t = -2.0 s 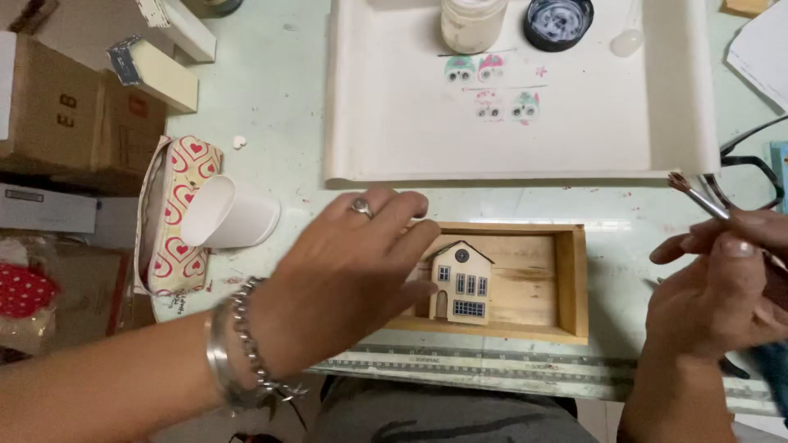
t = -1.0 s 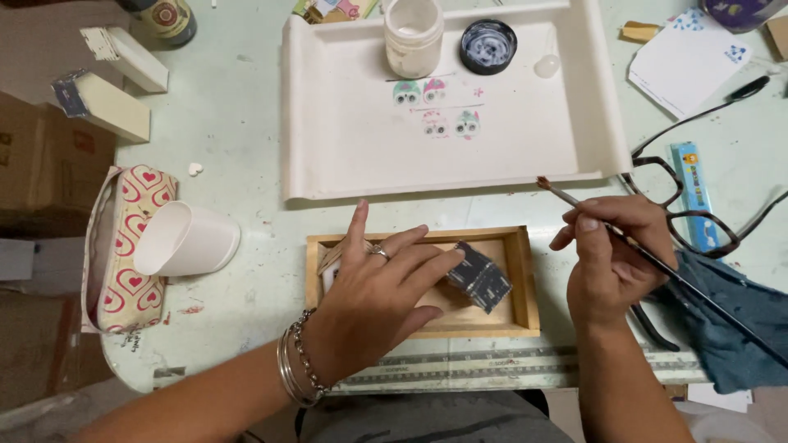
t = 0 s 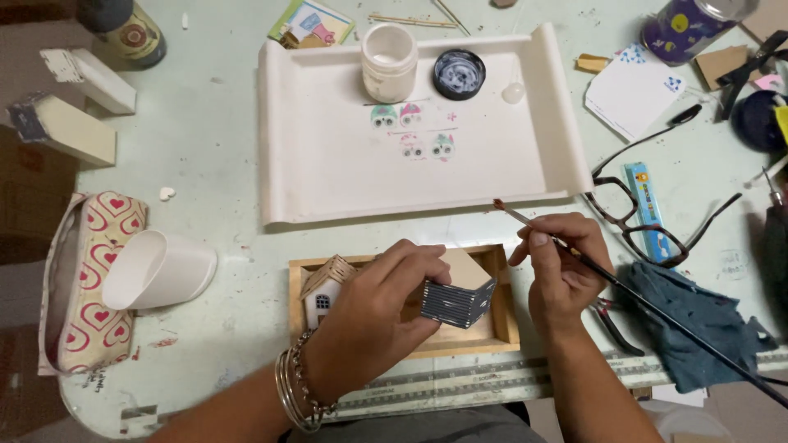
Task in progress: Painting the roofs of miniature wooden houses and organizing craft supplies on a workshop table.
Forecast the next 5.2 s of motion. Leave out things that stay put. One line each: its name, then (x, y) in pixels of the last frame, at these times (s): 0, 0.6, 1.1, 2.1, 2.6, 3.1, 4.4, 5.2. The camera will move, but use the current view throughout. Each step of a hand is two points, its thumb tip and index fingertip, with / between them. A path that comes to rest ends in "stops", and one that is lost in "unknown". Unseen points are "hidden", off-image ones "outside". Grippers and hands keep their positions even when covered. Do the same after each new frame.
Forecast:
paintbrush with black handle: (628, 293) (584, 98) (442, 73) (528, 134) (556, 49) (562, 33) (500, 142) (469, 264)
cream miniature house with dark blue roof: (456, 289) (311, 187) (314, 190) (319, 196) (315, 192) (317, 190) (314, 190) (320, 204)
open white paint jar: (388, 63) (388, 63) (379, 64) (394, 153) stops
left hand: (433, 309)/(444, 281) (321, 212)/(293, 169) (323, 215)/(302, 175) (331, 219)/(302, 183) (327, 215)/(298, 180) (328, 213)/(301, 180) (326, 215)/(295, 179) (314, 222)/(306, 188)
right hand: (541, 232)/(537, 230) (495, 59)/(484, 55) (362, 60)/outside (455, 104)/(454, 77) (501, 54)/(492, 58) (475, 57)/(470, 68) (389, 129)/(383, 123) (438, 254)/(435, 241)

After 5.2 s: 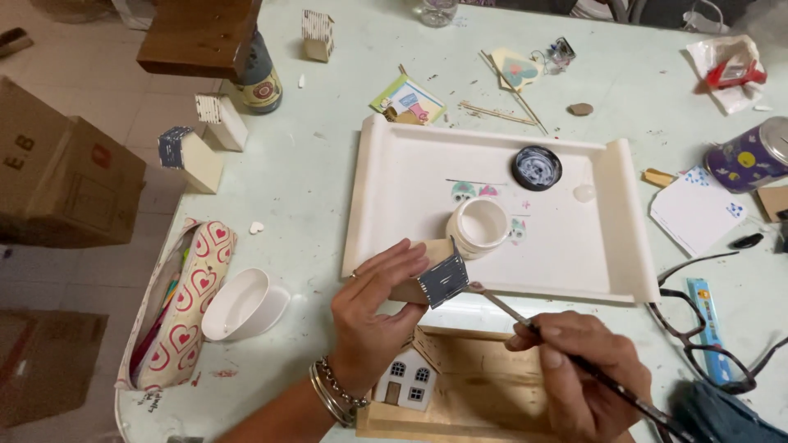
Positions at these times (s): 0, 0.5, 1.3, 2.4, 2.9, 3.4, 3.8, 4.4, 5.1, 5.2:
paintbrush with black handle: (585, 367) (579, 385) (554, 393) (581, 364) (555, 379) (545, 392) (540, 400) (562, 381) (526, 411) (526, 405)
cream miniature house with dark blue roof: (430, 274) (438, 282) stops
left hand: (415, 288)/(426, 260) (427, 291)/(432, 268) (426, 292)/(433, 268) (417, 297)/(438, 277) (415, 300)/(441, 280) (425, 299)/(441, 281) (431, 298)/(440, 281) (426, 292)/(434, 277) (432, 291)/(435, 275) (435, 291)/(435, 277)
right hand: (550, 349)/(550, 336) (547, 373)/(548, 357) (528, 387)/(523, 366) (541, 341)/(551, 325) (528, 371)/(531, 345) (511, 376)/(516, 363) (497, 391)/(510, 369) (523, 359)/(533, 341) (486, 410)/(499, 380) (492, 395)/(499, 364)

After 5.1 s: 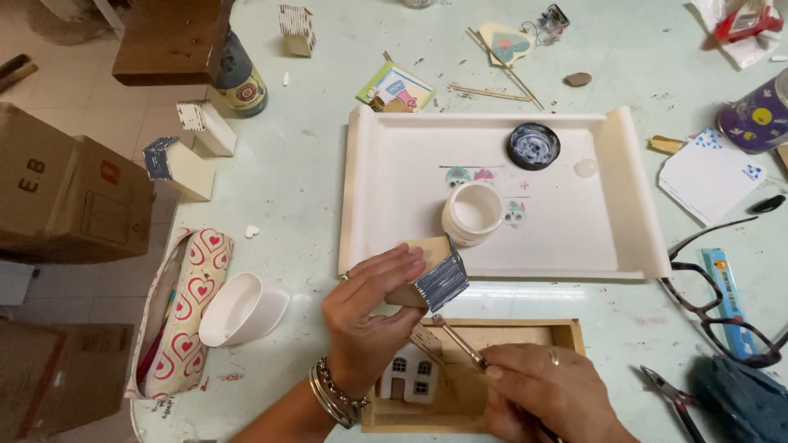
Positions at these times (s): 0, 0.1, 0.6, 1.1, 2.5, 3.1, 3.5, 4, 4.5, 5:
paintbrush with black handle: (523, 400) (525, 393) (637, 354) (590, 365) (592, 362) (577, 380) (587, 375) (580, 383) (592, 372) (582, 376)
left hand: (422, 282)/(421, 266) (425, 281)/(421, 268) (409, 292)/(399, 236) (413, 263)/(431, 251) (406, 258)/(421, 248) (398, 250)/(426, 257) (401, 248)/(434, 248) (404, 250)/(433, 253) (408, 252)/(441, 253) (410, 253)/(439, 257)
right hand: (484, 399)/(492, 369) (491, 383)/(494, 353) (592, 345)/(586, 321) (559, 352)/(548, 330) (556, 346)/(545, 329) (533, 369)/(522, 357) (540, 357)/(525, 344) (532, 370)/(515, 354) (543, 356)/(524, 340) (542, 366)/(524, 353)

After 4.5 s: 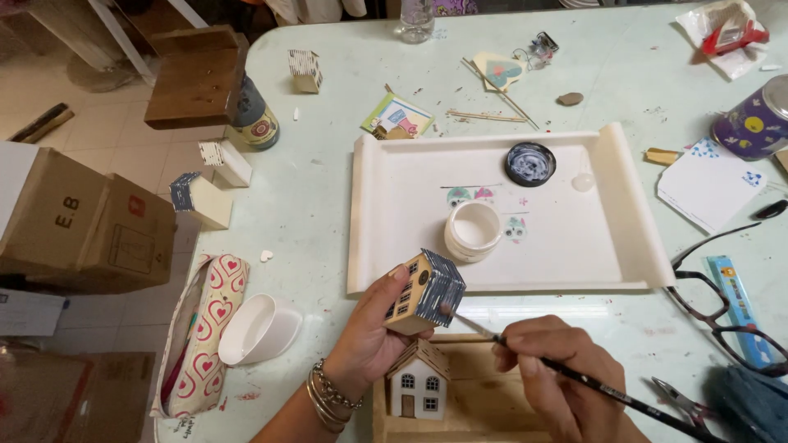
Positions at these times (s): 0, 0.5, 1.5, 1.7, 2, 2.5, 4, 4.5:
paintbrush with black handle: (576, 375) (567, 380) (571, 359) (564, 377) (591, 357) (567, 380) (548, 387) (572, 367)
left hand: (406, 268)/(438, 269) (408, 270)/(436, 273) (412, 273)/(436, 271) (412, 273)/(428, 273) (415, 280)/(430, 271) (440, 324)/(425, 289) (438, 321)/(417, 302) (434, 319)/(418, 302)
right hand: (530, 361)/(512, 347) (529, 371)/(512, 359) (536, 347)/(521, 324) (523, 367)/(507, 355) (559, 343)/(549, 324) (545, 373)/(539, 362) (523, 376)/(519, 357) (540, 349)/(543, 332)

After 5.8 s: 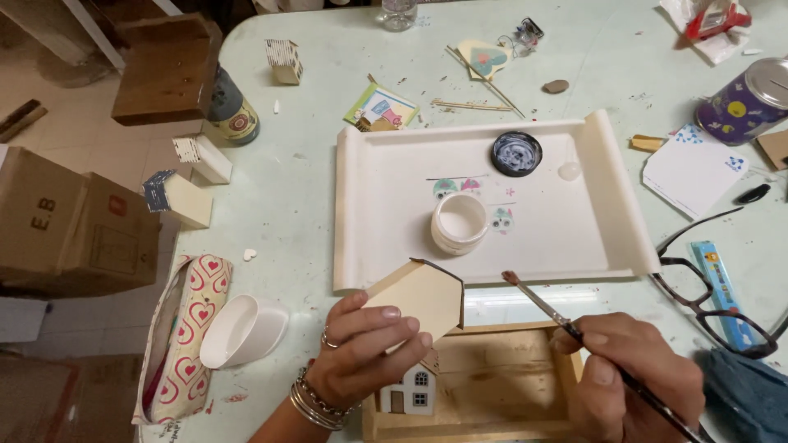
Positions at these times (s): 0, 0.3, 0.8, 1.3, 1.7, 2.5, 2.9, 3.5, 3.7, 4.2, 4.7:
paintbrush with black handle: (609, 363) (599, 359) (589, 370) (594, 367) (636, 341) (698, 365) (680, 346) (666, 259) (670, 292) (657, 365) (524, 371)
cream miniature house with dark blue roof: (412, 305) (411, 298) (411, 308) (399, 305) (303, 264) (281, 96) (303, 117) (298, 114) (296, 112) (287, 107) (287, 107)
white miniature house with brown roof: (409, 385) (409, 385) (409, 385) (409, 385) (409, 385) (409, 385) (409, 385) (415, 392) (417, 392) (418, 321) (417, 333)
left hand: (421, 335)/(426, 344) (389, 306)/(403, 310) (432, 355)/(411, 311) (417, 319)/(392, 295) (355, 268)/(308, 234) (301, 112)/(268, 108) (311, 123)/(269, 122) (422, 440)/(414, 350) (420, 421)/(415, 361) (379, 299)/(412, 247) (387, 314)/(405, 258)
right hand: (604, 358)/(592, 335) (591, 356)/(583, 339) (573, 365)/(573, 352) (598, 365)/(599, 350) (652, 344)/(611, 348) (666, 432)/(633, 401) (708, 389)/(693, 344) (689, 286)/(650, 272) (678, 305)/(662, 277) (644, 354)/(648, 337) (531, 366)/(500, 365)

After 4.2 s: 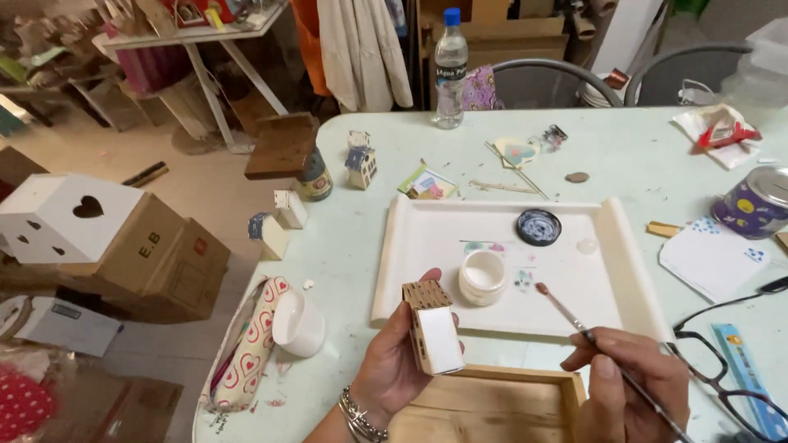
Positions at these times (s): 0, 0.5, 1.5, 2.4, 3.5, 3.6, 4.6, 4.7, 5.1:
paintbrush with black handle: (616, 367) (531, 410) (545, 350) (555, 373) (588, 365) (582, 363) (568, 385) (582, 385) (588, 360)
white miniature house with brown roof: (433, 327) (432, 339) (450, 329) (454, 338) (453, 343) (453, 344) (459, 350) (456, 349) (460, 344)
left hand: (405, 303)/(435, 273) (410, 319)/(430, 284) (469, 368)/(429, 284) (477, 377)/(438, 293) (478, 385)/(440, 295) (473, 390)/(443, 301) (484, 392)/(444, 306) (483, 386)/(442, 309) (456, 363)/(451, 321)
right hand: (605, 357)/(609, 345) (537, 403)/(510, 404) (505, 343)/(515, 310) (528, 359)/(520, 346) (570, 364)/(569, 343) (560, 360)/(562, 348) (538, 367)/(534, 363) (552, 367)/(553, 359) (566, 341)/(552, 319)

